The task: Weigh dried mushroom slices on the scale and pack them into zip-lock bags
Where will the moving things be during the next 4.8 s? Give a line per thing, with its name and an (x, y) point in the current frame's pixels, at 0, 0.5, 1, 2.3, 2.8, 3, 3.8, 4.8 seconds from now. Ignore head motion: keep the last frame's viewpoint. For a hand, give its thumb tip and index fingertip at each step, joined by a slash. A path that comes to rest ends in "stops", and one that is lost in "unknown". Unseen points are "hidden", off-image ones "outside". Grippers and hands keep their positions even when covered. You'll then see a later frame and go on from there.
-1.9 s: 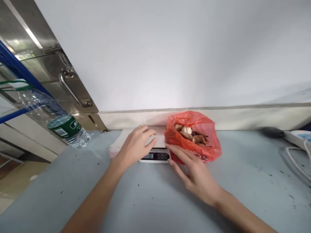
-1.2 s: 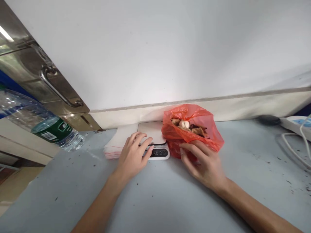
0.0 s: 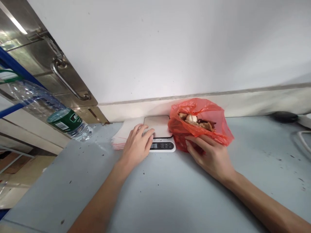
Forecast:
bunch of dried mushroom slices: hidden hidden hidden hidden hidden hidden (209, 111) (152, 125)
left hand: (149, 135)/(154, 134) (152, 138)/(157, 136) (152, 138)/(156, 136) (177, 129)/(179, 129) (170, 131)/(171, 129) (160, 130)/(162, 127) (157, 130)/(158, 126) (133, 127)/(133, 121)
right hand: (189, 140)/(184, 142) (186, 150)/(181, 150) (195, 136)/(185, 130) (193, 131)/(181, 120) (202, 133)/(187, 120) (201, 130)/(192, 125) (207, 117)/(204, 115) (141, 124)/(142, 121)

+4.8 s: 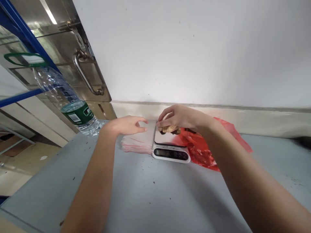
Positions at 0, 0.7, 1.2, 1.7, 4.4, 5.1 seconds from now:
bunch of dried mushroom slices: (170, 129) (174, 130) (186, 129) (176, 133) (177, 136) (177, 136)
left hand: (147, 129)/(145, 122) (147, 130)/(146, 124) (150, 129)/(147, 123) (151, 131)/(151, 125) (137, 129)/(136, 129) (162, 122)/(161, 107)
right hand: (157, 127)/(159, 125) (162, 128)/(167, 129) (170, 126)/(171, 127) (164, 131)/(164, 126) unknown

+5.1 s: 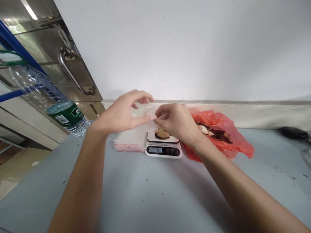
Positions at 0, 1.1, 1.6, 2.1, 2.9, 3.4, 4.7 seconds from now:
clear zip-lock bag: (152, 118) (146, 130) (146, 131) (152, 131) (145, 123) (166, 128) (174, 124)
bunch of dried mushroom slices: (162, 134) (163, 130) (165, 131) (163, 125) (166, 133) (170, 142) (180, 136)
left hand: (151, 119)/(151, 105) (147, 142)/(147, 129) (149, 144)/(149, 128) (153, 144)/(148, 132) (160, 127)/(160, 110) (171, 127)/(167, 120) (170, 106)/(166, 117)
right hand: (153, 119)/(158, 124) (165, 139)/(161, 134) (164, 136)/(159, 130) (167, 127)/(167, 124) (161, 106)/(158, 112) (173, 112)/(187, 117) (191, 123)/(202, 123)

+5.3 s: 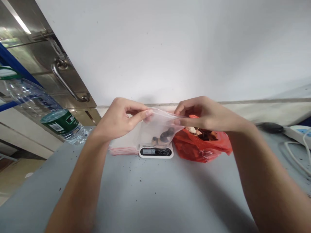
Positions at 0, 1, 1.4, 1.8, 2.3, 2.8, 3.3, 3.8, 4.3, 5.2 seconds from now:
red plastic bag of dried mushrooms: (201, 141) (201, 141) (201, 141) (201, 141) (201, 141) (201, 141) (201, 141) (201, 141) (211, 134) (205, 137)
clear zip-lock bag: (159, 128) (162, 133) (162, 135) (167, 132) (158, 127) (151, 121) (160, 117) (208, 90) (246, 127) (250, 145)
bunch of dried mushroom slices: (163, 137) (166, 141) (168, 141) (170, 138) (161, 134) (154, 129) (155, 129) (183, 105) (240, 127) hidden
left hand: (152, 112)/(149, 123) (157, 117)/(157, 124) (158, 118)/(154, 125) (154, 116)/(153, 122) (147, 113)/(146, 120) (147, 109)/(146, 108) (148, 120)/(144, 118) (159, 99)/(150, 83) (208, 149)/(203, 151) (195, 145)/(187, 155)
right hand: (171, 125)/(183, 125) (161, 123)/(172, 129) (156, 123)/(170, 129) (168, 120)/(175, 125) (171, 116)/(174, 120) (165, 118)/(179, 122) (174, 128)/(180, 127) (196, 97)/(188, 99) (256, 134)/(231, 122) (199, 139)/(195, 134)

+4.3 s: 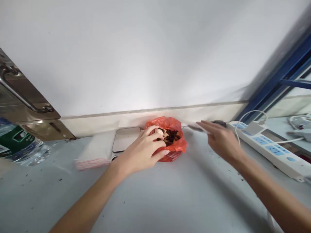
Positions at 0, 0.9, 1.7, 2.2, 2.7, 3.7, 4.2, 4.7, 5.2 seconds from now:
red plastic bag of dried mushrooms: (167, 138) (164, 141) (165, 139) (162, 136) (160, 137) (152, 141) stops
clear zip-lock bag: (195, 128) (175, 146) stops
bunch of dried mushroom slices: (195, 128) hidden (195, 137) stops
bunch of dried mushroom slices: hidden hidden hidden hidden hidden (138, 126) (127, 142) stops
round pale mushroom piece: hidden hidden hidden hidden hidden (140, 117) (120, 131) (127, 124) (127, 127)
left hand: (168, 151)/(166, 153) (158, 149)/(152, 159) (158, 149)/(152, 147) (149, 149)/(147, 152) (148, 145)/(147, 146) (121, 136)/(124, 129) (114, 150)/(116, 137) (114, 148)/(116, 136) (110, 146)/(111, 135)
right hand: (205, 133)/(190, 124) (165, 143)/(162, 138) (186, 122)/(180, 119) (164, 122)/(160, 121) (159, 134)/(156, 134) (135, 127)/(135, 121) (121, 138)/(120, 135) (128, 130)/(127, 129) (126, 133)/(126, 130)

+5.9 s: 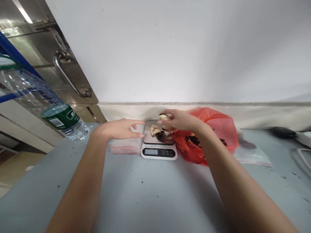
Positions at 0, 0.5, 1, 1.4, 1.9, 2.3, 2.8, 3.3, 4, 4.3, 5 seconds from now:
red plastic bag of dried mushrooms: (207, 136) (207, 136) (207, 136) (207, 136) (206, 141) (196, 147) (206, 143) (212, 142) (203, 138) stops
round pale mushroom piece: (165, 117) (188, 125) (208, 139) stops
small dried mushroom slice: hidden hidden hidden hidden hidden hidden (189, 125) (192, 103) (161, 133) (157, 134) (157, 134)
left hand: (144, 135)/(142, 123) (145, 135)/(142, 123) (146, 136)/(145, 124) (145, 136)/(144, 124) (145, 136)/(143, 124) (140, 136)/(139, 123) (166, 134)/(169, 130) (191, 158)/(198, 168) (132, 141)/(133, 135) (125, 148)/(131, 140) (127, 134)/(126, 136)
right hand: (158, 123)/(157, 120) (185, 134)/(178, 131) (195, 136)/(200, 134) (199, 133)/(195, 131) (195, 131)/(192, 130) (178, 135)/(175, 136) (190, 127)/(182, 121) (193, 106)/(192, 101) (164, 136)/(158, 137) (168, 136)/(156, 133) (165, 124)/(160, 123)

